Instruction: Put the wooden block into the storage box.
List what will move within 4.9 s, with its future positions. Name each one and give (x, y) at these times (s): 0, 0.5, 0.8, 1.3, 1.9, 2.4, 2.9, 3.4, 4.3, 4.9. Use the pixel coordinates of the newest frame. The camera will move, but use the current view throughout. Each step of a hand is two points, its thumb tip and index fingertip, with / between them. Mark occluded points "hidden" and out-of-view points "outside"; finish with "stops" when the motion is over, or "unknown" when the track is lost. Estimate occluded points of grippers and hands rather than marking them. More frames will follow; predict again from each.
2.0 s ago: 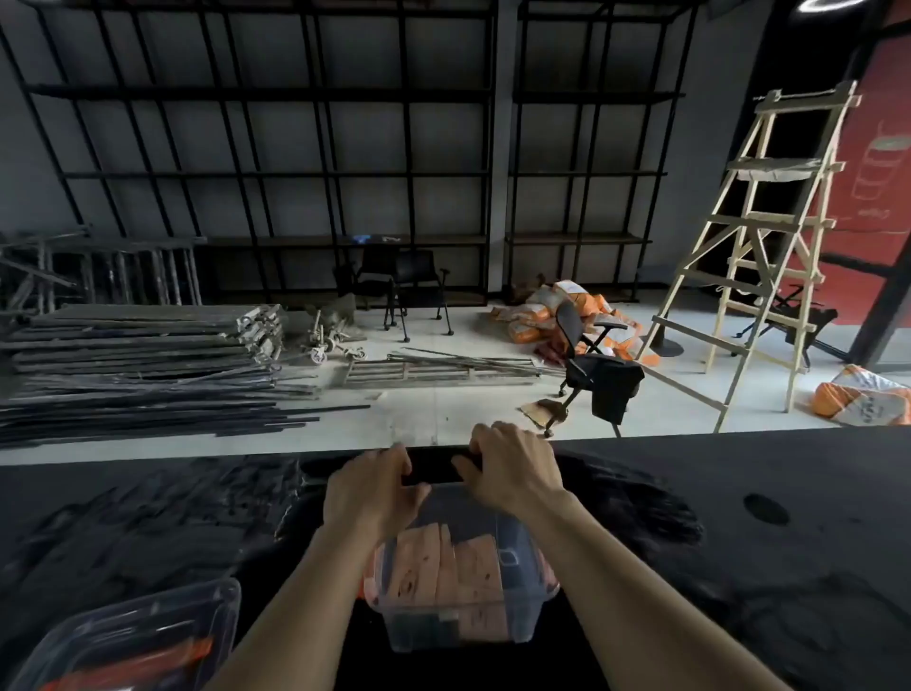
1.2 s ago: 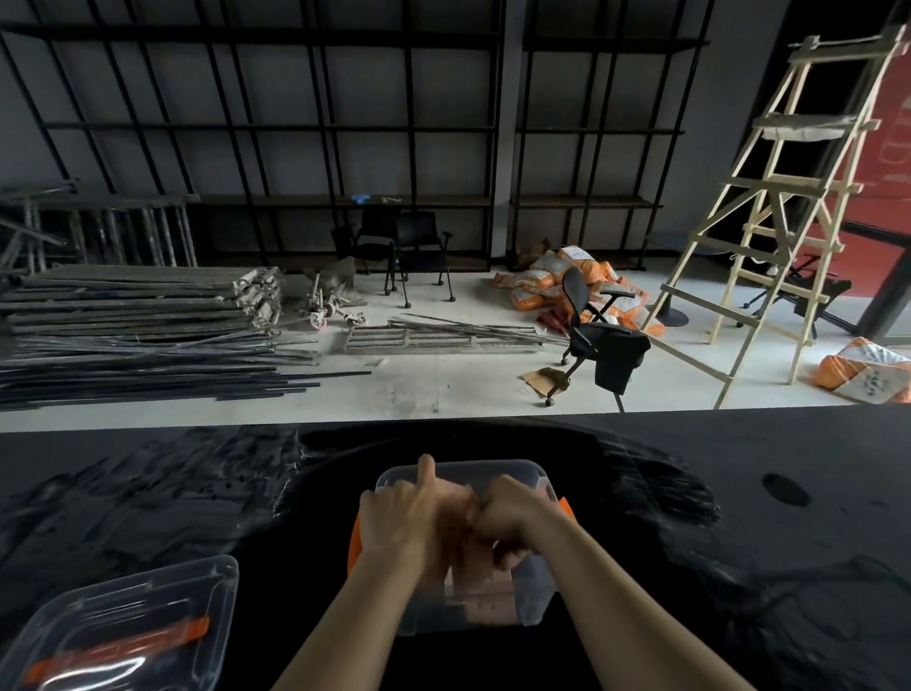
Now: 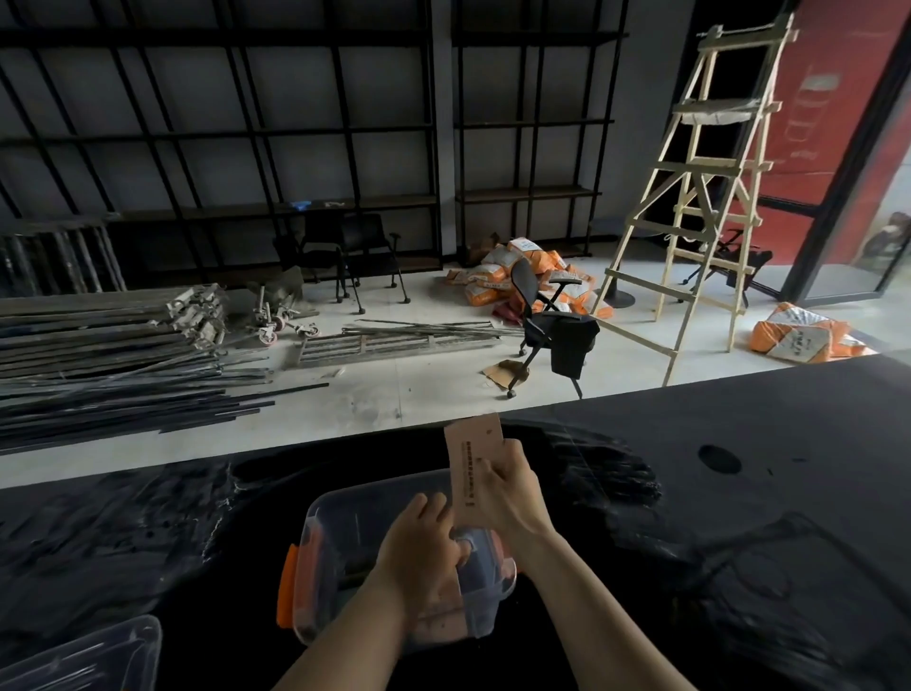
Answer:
stack of thin wooden blocks: (474, 467) (439, 474) (421, 444) (394, 438) (389, 467) (378, 442) (425, 528) (460, 558) (461, 568) (438, 606)
shiny metal cylinder: hidden (353, 564) (353, 564) (353, 564) (353, 564) (353, 564) (353, 564) (353, 564) (353, 564) (378, 548)
left hand: (441, 572)/(435, 567) (413, 485)/(421, 445) (366, 427)/(351, 413) (396, 436)/(380, 429) (349, 424)/(355, 421) (392, 439)/(384, 437) (420, 506)/(419, 504) (497, 533)/(484, 500) (440, 585)/(450, 554) (365, 545)/(383, 524)
right hand: (488, 465)/(486, 455) (452, 468)/(449, 469) (447, 451)/(439, 445) (420, 474)/(424, 446) (435, 414)/(422, 451) (443, 442)/(423, 466) (488, 429)/(494, 437) (465, 512)/(479, 494) (475, 516)/(480, 490) (443, 551)/(436, 544)

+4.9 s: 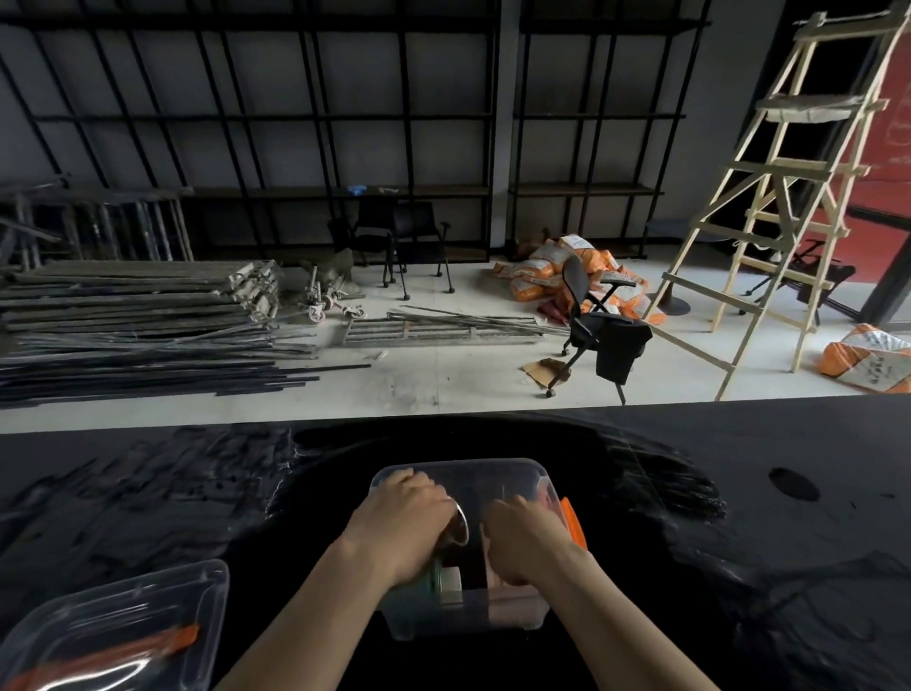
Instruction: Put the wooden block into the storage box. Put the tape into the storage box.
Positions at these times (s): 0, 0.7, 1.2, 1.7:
stack of thin wooden blocks: (510, 591) (473, 583) stops
small white tape roll: (450, 583) (442, 581) (403, 571) (385, 579)
shiny metal cylinder: (451, 526) (411, 521) (411, 521) hidden
left hand: (426, 522)/(443, 505) (373, 496)/(372, 478) (369, 494)/(378, 490) (212, 527)/(208, 505)
right hand: (503, 539)/(493, 531) (432, 561)/(445, 577) (418, 529)/(438, 550) (331, 457)/(339, 464)

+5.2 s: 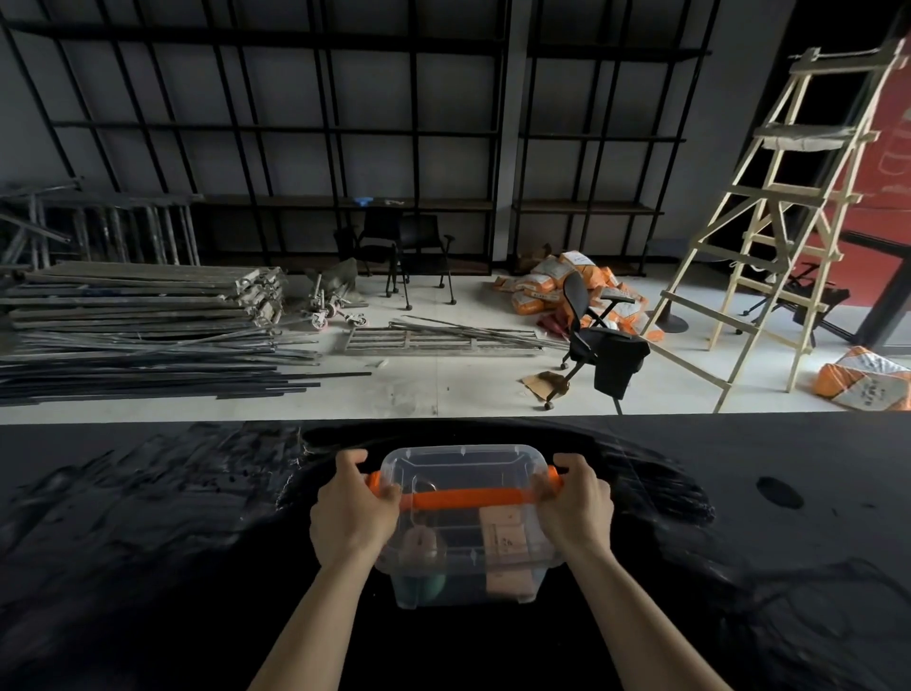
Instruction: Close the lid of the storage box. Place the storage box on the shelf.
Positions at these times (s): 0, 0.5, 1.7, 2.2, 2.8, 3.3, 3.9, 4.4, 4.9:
clear plastic storage box with orange latches: (465, 539) (475, 531) outside outside hidden hidden hidden hidden hidden
clear lid with orange handle: (465, 503) (469, 502) (845, 616) outside hidden hidden hidden hidden hidden
stack of thin wooden blocks: (505, 544) (510, 542) outside hidden hidden hidden hidden hidden hidden
small white tape roll: (419, 543) (424, 540) (799, 634) hidden hidden hidden hidden hidden hidden
shiny metal cylinder: (421, 502) (427, 498) (820, 589) outside hidden hidden hidden hidden hidden
left hand: (395, 473)/(361, 453) (398, 471)/(368, 453) (762, 548)/(744, 512) outside unknown
right hand: (542, 466)/(562, 457) (536, 459)/(553, 461) outside unknown

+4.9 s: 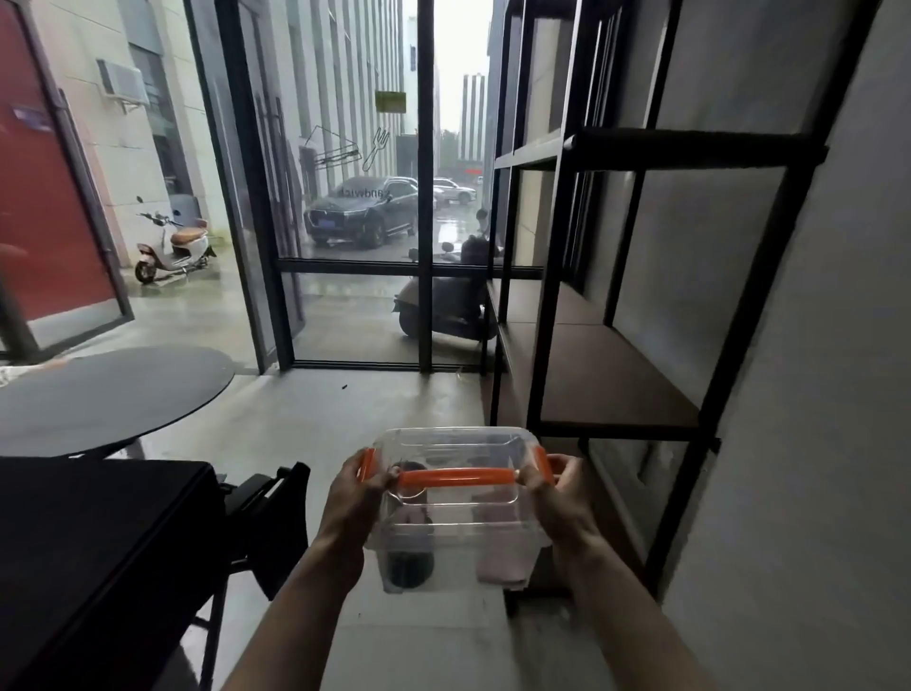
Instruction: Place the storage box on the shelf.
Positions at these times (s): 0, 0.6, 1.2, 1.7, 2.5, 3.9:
clear plastic storage box with orange latches: (455, 519) (420, 349) (431, 296) (485, 285) (553, 319) (540, 343)
clear lid with orange handle: (455, 480) (419, 333) (431, 285) (488, 277) (563, 313) (547, 340)
stack of thin wooden blocks: (503, 541) (441, 356) (445, 300) (494, 289) (555, 328) (540, 354)
small white tape roll: hidden hidden (414, 303) (473, 288) (547, 311) (535, 335)
shiny metal cylinder: (407, 482) (394, 339) (412, 289) (475, 279) (560, 307) (547, 331)
left hand: (398, 471)/(391, 455) (389, 323)/(386, 323) (412, 274)/(406, 277) (473, 271)/(471, 269) (557, 304)/(560, 306) (535, 331)/(548, 329)
right hand: (519, 459)/(539, 458) (452, 323)/(464, 323) (453, 281)/(462, 282) (507, 274)/(515, 276) (571, 316)/(580, 323) (542, 350)/(559, 358)

